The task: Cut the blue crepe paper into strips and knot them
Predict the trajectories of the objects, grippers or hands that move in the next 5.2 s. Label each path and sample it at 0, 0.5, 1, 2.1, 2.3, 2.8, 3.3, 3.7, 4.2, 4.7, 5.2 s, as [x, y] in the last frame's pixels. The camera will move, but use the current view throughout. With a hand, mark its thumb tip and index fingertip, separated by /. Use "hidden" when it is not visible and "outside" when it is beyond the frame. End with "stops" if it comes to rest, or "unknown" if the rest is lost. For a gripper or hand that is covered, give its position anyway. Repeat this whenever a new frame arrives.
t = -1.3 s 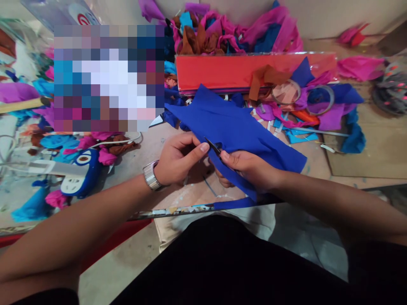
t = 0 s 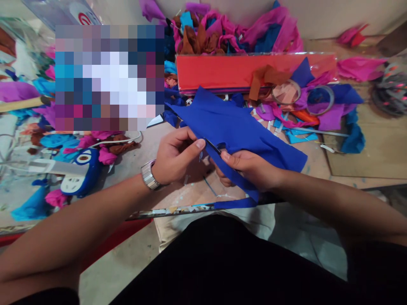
left hand: [205, 144]/[200, 150] [207, 144]/[201, 150] [211, 144]/[203, 153] [200, 136]/[197, 147] [204, 136]/[197, 147] [213, 147]/[203, 153] [216, 146]/[204, 153] [217, 148]/[204, 151] [217, 149]/[205, 152] [218, 150]/[205, 152] [220, 150]/[207, 153]
right hand: [217, 151]/[222, 174] [217, 150]/[222, 171] [218, 150]/[223, 173] [219, 153]/[215, 168] [220, 151]/[214, 166] [221, 146]/[212, 166] [221, 145]/[219, 163] [219, 143]/[218, 161] stops

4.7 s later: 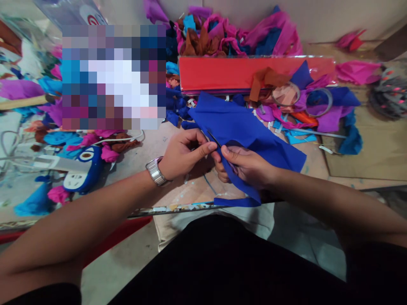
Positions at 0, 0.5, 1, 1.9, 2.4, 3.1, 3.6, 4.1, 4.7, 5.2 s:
blue crepe paper sheet: [243, 133] [243, 133] [243, 133] [248, 131] [251, 131] stops
long narrow blue crepe paper strip: [256, 197] [257, 197] [258, 197] [259, 197] [259, 197] [262, 198] stops
left hand: [219, 149]/[206, 151] [221, 149]/[208, 152] [219, 148]/[206, 150] [198, 131]/[187, 111] [204, 133]/[198, 123] [207, 138]/[200, 127] [207, 142]/[199, 121] [211, 147]/[201, 127] [211, 145]/[202, 126] [204, 134]/[197, 121]
right hand: [217, 145]/[218, 160] [218, 142]/[218, 158] [219, 140]/[216, 157] [217, 143]/[214, 161] [216, 142]/[213, 160] [222, 135]/[212, 156] [222, 135]/[216, 156] [220, 138]/[215, 158] stops

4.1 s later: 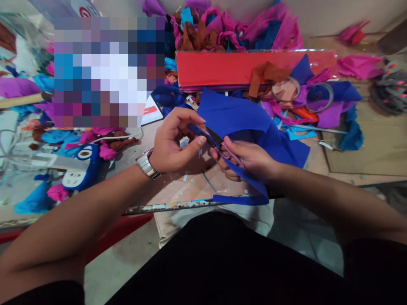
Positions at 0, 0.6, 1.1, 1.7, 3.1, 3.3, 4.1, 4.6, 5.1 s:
blue crepe paper sheet: [251, 125] [251, 126] [250, 124] [250, 125] [250, 124] [250, 125] [250, 121] [251, 111] [233, 108]
small thread snips: [222, 143] [220, 145] [222, 143] [220, 144] [220, 143] [221, 143] [218, 149] [223, 142] [235, 131]
long narrow blue crepe paper strip: [263, 195] [263, 195] [262, 195] [262, 195] [262, 196] [262, 196] [253, 194] [249, 196] [253, 186]
left hand: [209, 143]/[199, 123] [209, 141]/[200, 122] [202, 130]/[195, 118] [203, 131]/[196, 119] [204, 131]/[197, 120] [205, 133]/[199, 120] [200, 122]/[196, 112] [200, 121]/[197, 118] [205, 127]/[201, 125]
right hand: [219, 134]/[214, 154] [218, 137]/[211, 155] [219, 137]/[216, 157] [218, 140]/[216, 158] [218, 138]/[216, 157] [218, 136]/[215, 156] [214, 156]/[213, 154] [219, 152]/[213, 135] [245, 146]/[232, 116]

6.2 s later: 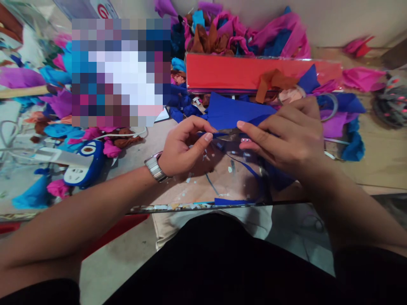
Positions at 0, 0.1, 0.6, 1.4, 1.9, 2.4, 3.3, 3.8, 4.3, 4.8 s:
blue crepe paper sheet: [243, 114] [243, 114] [243, 114] [245, 131] [246, 130] [248, 133] stops
small thread snips: [238, 136] [239, 136] [238, 135] [277, 130] [232, 150] [227, 150] [226, 148] stops
long narrow blue crepe paper strip: [261, 191] [261, 191] [261, 191] [260, 188] [251, 200] stops
left hand: [214, 139]/[213, 133] [214, 138]/[213, 133] [214, 140]/[214, 135] [214, 137]/[212, 132] [214, 134]/[210, 133] [215, 133]/[212, 135] [213, 131]/[211, 134] [208, 134]/[203, 130] stops
right hand: [245, 146]/[235, 126] [245, 145]/[235, 126] [244, 144]/[235, 126] [269, 148]/[264, 117] [233, 157]/[225, 144] [227, 156]/[223, 149] [226, 155]/[222, 146] stops

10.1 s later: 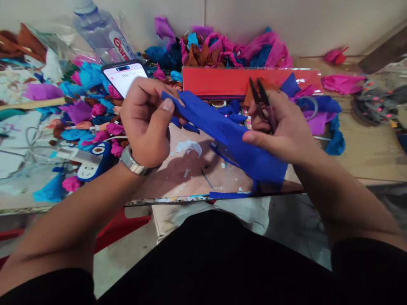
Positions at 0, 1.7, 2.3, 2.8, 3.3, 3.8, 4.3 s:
blue crepe paper sheet: [229, 136] [165, 156] [198, 149] [193, 121] [194, 181] [188, 172] [193, 171]
small thread snips: [263, 103] [255, 133] [264, 93] [323, 61] [277, 159] [277, 149] [259, 147]
long narrow blue crepe paper strip: [254, 188] [289, 127] [282, 148] [285, 150] [287, 120] stops
left hand: [171, 100]/[173, 105] [60, 81]/[46, 80] [127, 144]/[121, 142] unknown
right hand: [237, 133]/[243, 110] [236, 158]/[234, 149] [243, 109]/[256, 106] [276, 85]/[276, 90] [258, 171]/[256, 169] [256, 166]/[263, 166] [246, 154]/[266, 161]

